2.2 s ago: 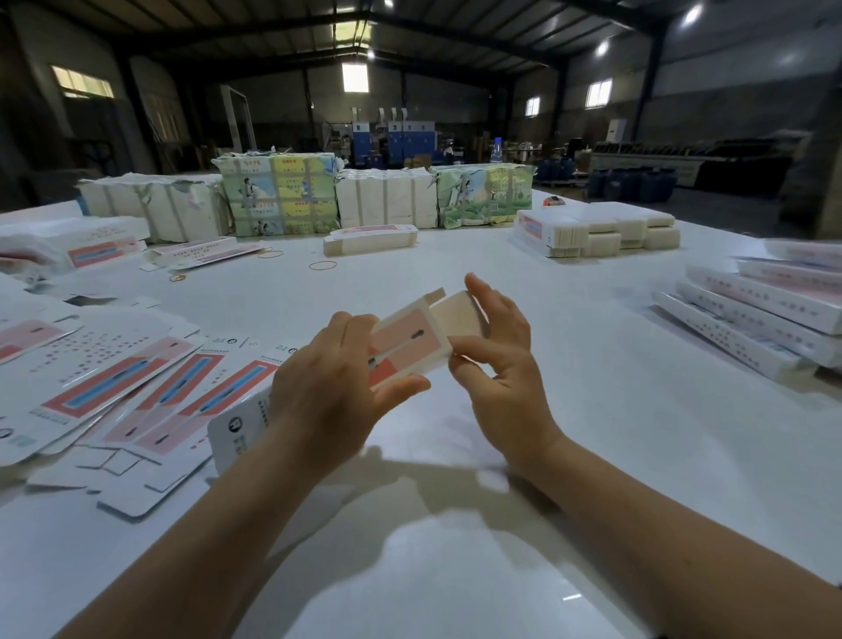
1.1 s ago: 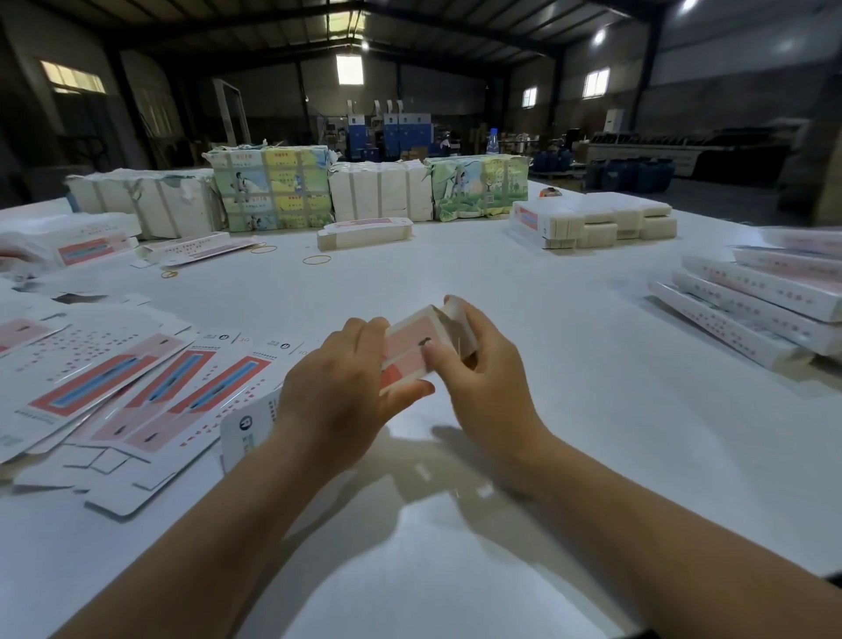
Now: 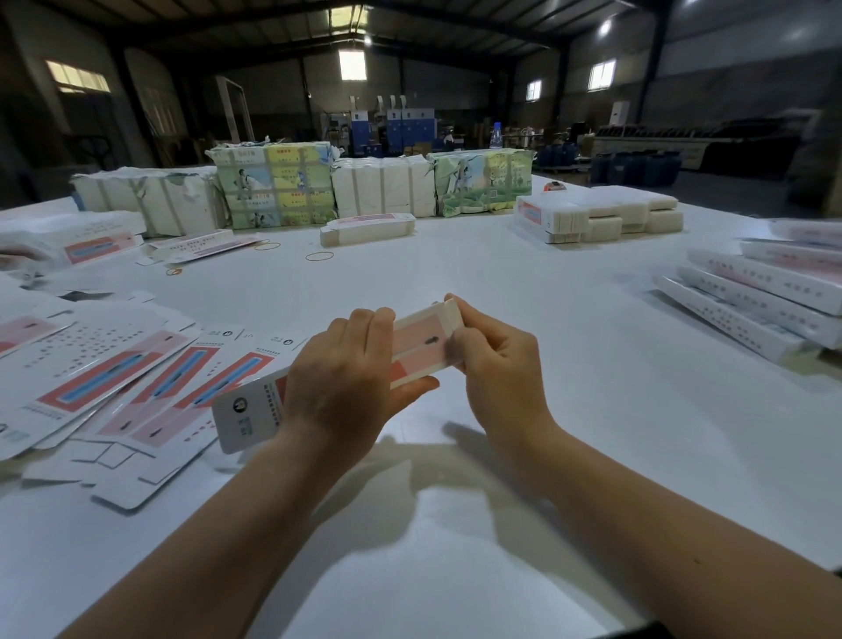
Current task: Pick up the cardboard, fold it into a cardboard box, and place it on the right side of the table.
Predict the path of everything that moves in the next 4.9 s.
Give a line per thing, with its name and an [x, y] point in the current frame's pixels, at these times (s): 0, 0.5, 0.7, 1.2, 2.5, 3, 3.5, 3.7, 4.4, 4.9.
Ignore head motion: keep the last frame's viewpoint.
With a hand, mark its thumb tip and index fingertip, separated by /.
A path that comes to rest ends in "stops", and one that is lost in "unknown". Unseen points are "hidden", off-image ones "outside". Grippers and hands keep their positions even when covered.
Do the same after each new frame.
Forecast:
white and pink cardboard box: [342, 375] [342, 376] [342, 377] [345, 385] [360, 377] [809, 222] [822, 256] stops
white and pink cardboard box: [89, 369] [89, 369] [89, 369] [89, 369] [89, 369] [89, 369] [89, 369] [89, 369] [70, 370] [54, 372]
left hand: [430, 374]/[377, 327] [432, 378]/[380, 327] [443, 376]/[383, 327] [452, 347]/[387, 325] unknown
right hand: [458, 323]/[417, 301] [465, 300]/[442, 308] [469, 300]/[445, 295] [456, 321]/[454, 285] [410, 395]/[390, 321] [836, 234]/[826, 217] [635, 249]/[624, 235] [445, 347]/[444, 344] [427, 371]/[426, 384] [423, 374]/[416, 379]

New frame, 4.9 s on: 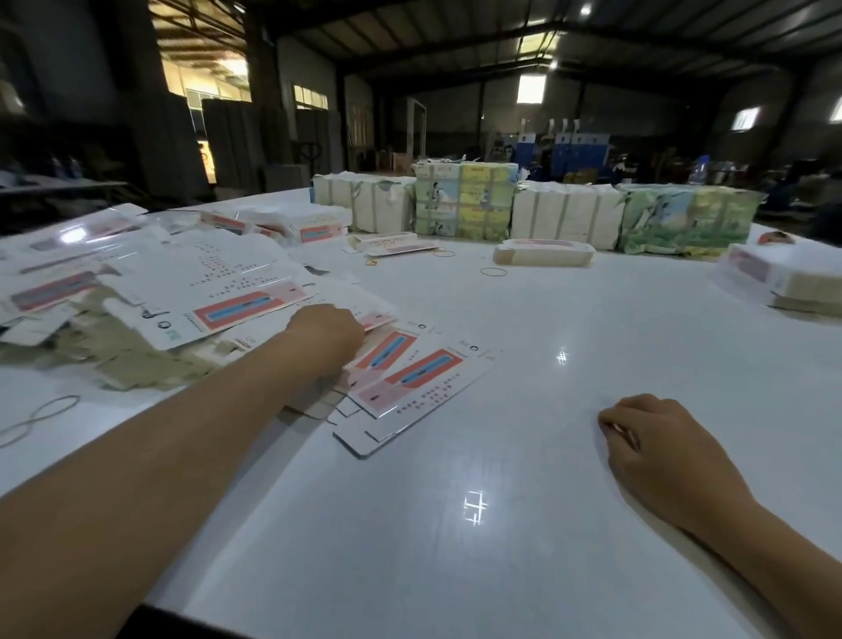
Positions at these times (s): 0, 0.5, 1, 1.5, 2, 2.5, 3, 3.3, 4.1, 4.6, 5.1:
white and pink cardboard box: [316, 332] [655, 384] [673, 385] [675, 404] [637, 413] [612, 403] [623, 411] [630, 421] [603, 420] [599, 430] [587, 419]
left hand: [335, 341]/[335, 342] [575, 389]/[611, 364] [582, 395]/[611, 360] [676, 435]/[611, 329] [660, 450]/[603, 371] [653, 391]/[576, 333] [670, 416]/[600, 344] [673, 424]/[605, 357] [678, 420]/[603, 355] [677, 427]/[610, 360] [646, 425]/[587, 361]
right hand: [613, 424]/[599, 425] [655, 421]/[628, 394] [703, 363]/[673, 373] [696, 405]/[647, 368] [670, 417]/[643, 401] [708, 373]/[711, 347] [687, 387]/[660, 345] [700, 406]/[708, 316] [664, 372]/[674, 350] [666, 385]/[653, 353] [663, 377]/[658, 355]

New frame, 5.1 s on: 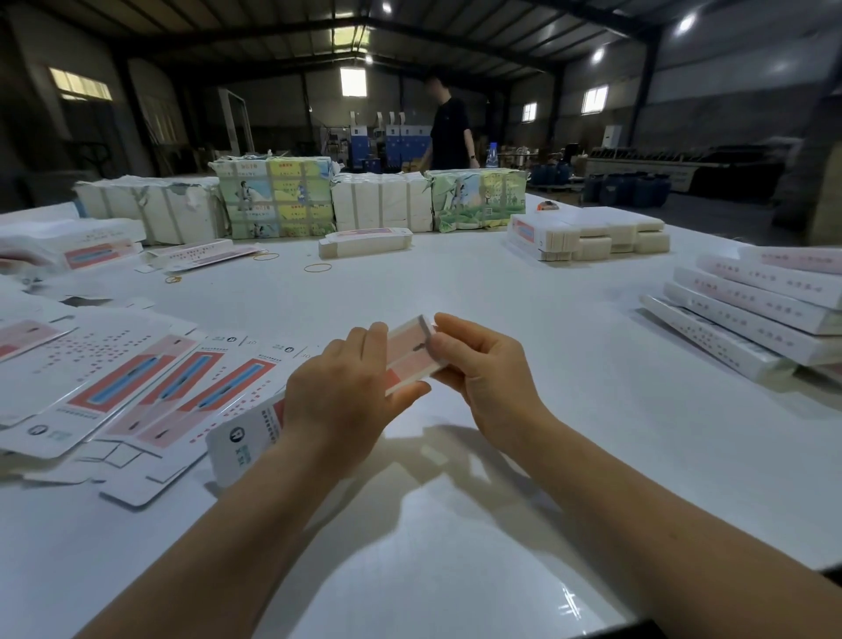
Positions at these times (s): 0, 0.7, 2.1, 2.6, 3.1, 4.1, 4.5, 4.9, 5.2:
white and pink cardboard box: [329, 398] [343, 394] [317, 407] [579, 234] outside hidden hidden hidden [733, 252]
white and pink cardboard box: [208, 406] [208, 406] [208, 406] [208, 406] [208, 406] [208, 406] [197, 398] [367, 371] [398, 388]
left hand: [423, 384]/[375, 339] [427, 389]/[377, 340] [413, 422]/[383, 366] unknown
right hand: [431, 338]/[429, 320] [458, 331]/[423, 314] [396, 413]/[387, 329] [555, 259]/[549, 236] outside [414, 388]/[406, 398] [412, 394]/[404, 403] [431, 386]/[416, 372] [436, 378]/[426, 365]

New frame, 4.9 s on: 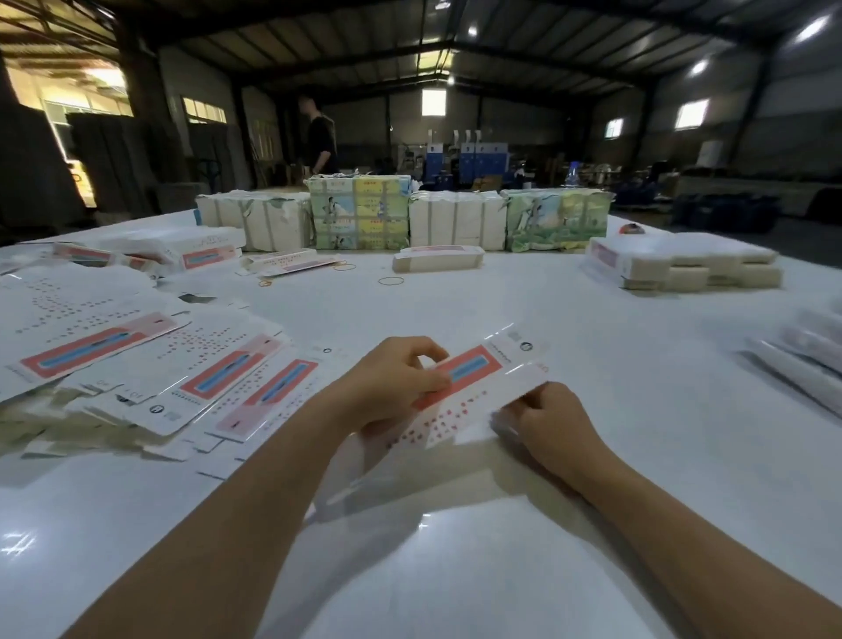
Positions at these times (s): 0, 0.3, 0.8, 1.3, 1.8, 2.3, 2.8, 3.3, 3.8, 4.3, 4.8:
white and pink cardboard box: [447, 391] [476, 414] [444, 413] [439, 391] [459, 408] [460, 416] [474, 405] [422, 397] [439, 388] [437, 406] [445, 406]
left hand: [454, 368]/[456, 355] [519, 428]/[492, 388] [443, 371]/[460, 382] [464, 412]/[462, 322] [472, 444]/[491, 358] [498, 434]/[500, 382] [502, 422]/[502, 372] [494, 391]/[456, 314] [483, 414]/[470, 340] [491, 418]/[470, 352] [495, 413]/[475, 345]
right hand: [503, 411]/[488, 395] [510, 404]/[501, 389] [532, 369]/[528, 364] [531, 361]/[504, 359] [520, 409]/[519, 396] [517, 416]/[520, 430] [546, 392]/[523, 369] [586, 345]/[582, 319] [536, 374]/[517, 369] [529, 369]/[538, 320] [515, 372]/[553, 342]

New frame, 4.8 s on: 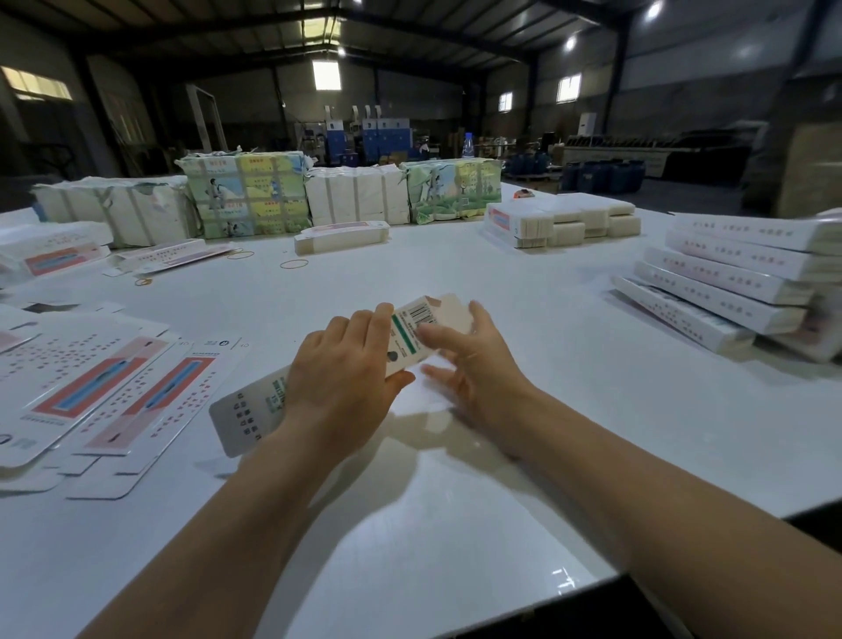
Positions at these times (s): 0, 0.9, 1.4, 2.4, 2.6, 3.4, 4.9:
white and pink cardboard box: [342, 373] [331, 375] [332, 365] [343, 379] [335, 369] [335, 367] [329, 358]
left hand: [401, 374]/[373, 312] [388, 383]/[366, 317] [385, 369]/[368, 303] [406, 377]/[378, 304] [396, 368]/[373, 296] [400, 354]/[357, 294] [367, 395]/[362, 336]
right hand: [413, 331]/[449, 299] [430, 314]/[416, 310] [441, 307]/[423, 290] [451, 298]/[426, 305] [445, 295]/[426, 292] [421, 310]/[422, 294] [391, 398]/[382, 305]

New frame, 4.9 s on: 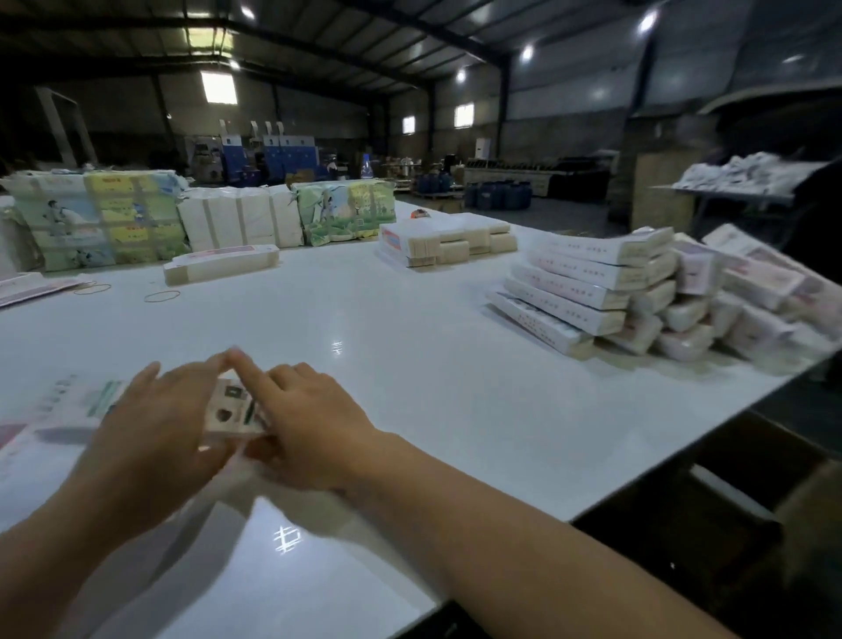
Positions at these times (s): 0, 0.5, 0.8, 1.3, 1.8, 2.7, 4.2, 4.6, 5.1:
white and pink cardboard box: [589, 248] [595, 232] [599, 252] hidden hidden [542, 283] stops
white and pink cardboard box: outside outside outside outside outside [233, 403] [201, 411] [211, 407] [202, 411]
right hand: [257, 440]/[240, 342] [602, 244]/[595, 219] [618, 264]/[612, 235] [267, 418]/[256, 423] [273, 422]/[259, 431] [272, 417]/[251, 403] [314, 402]/[296, 392] [300, 399]/[275, 392] [299, 377]/[295, 389]

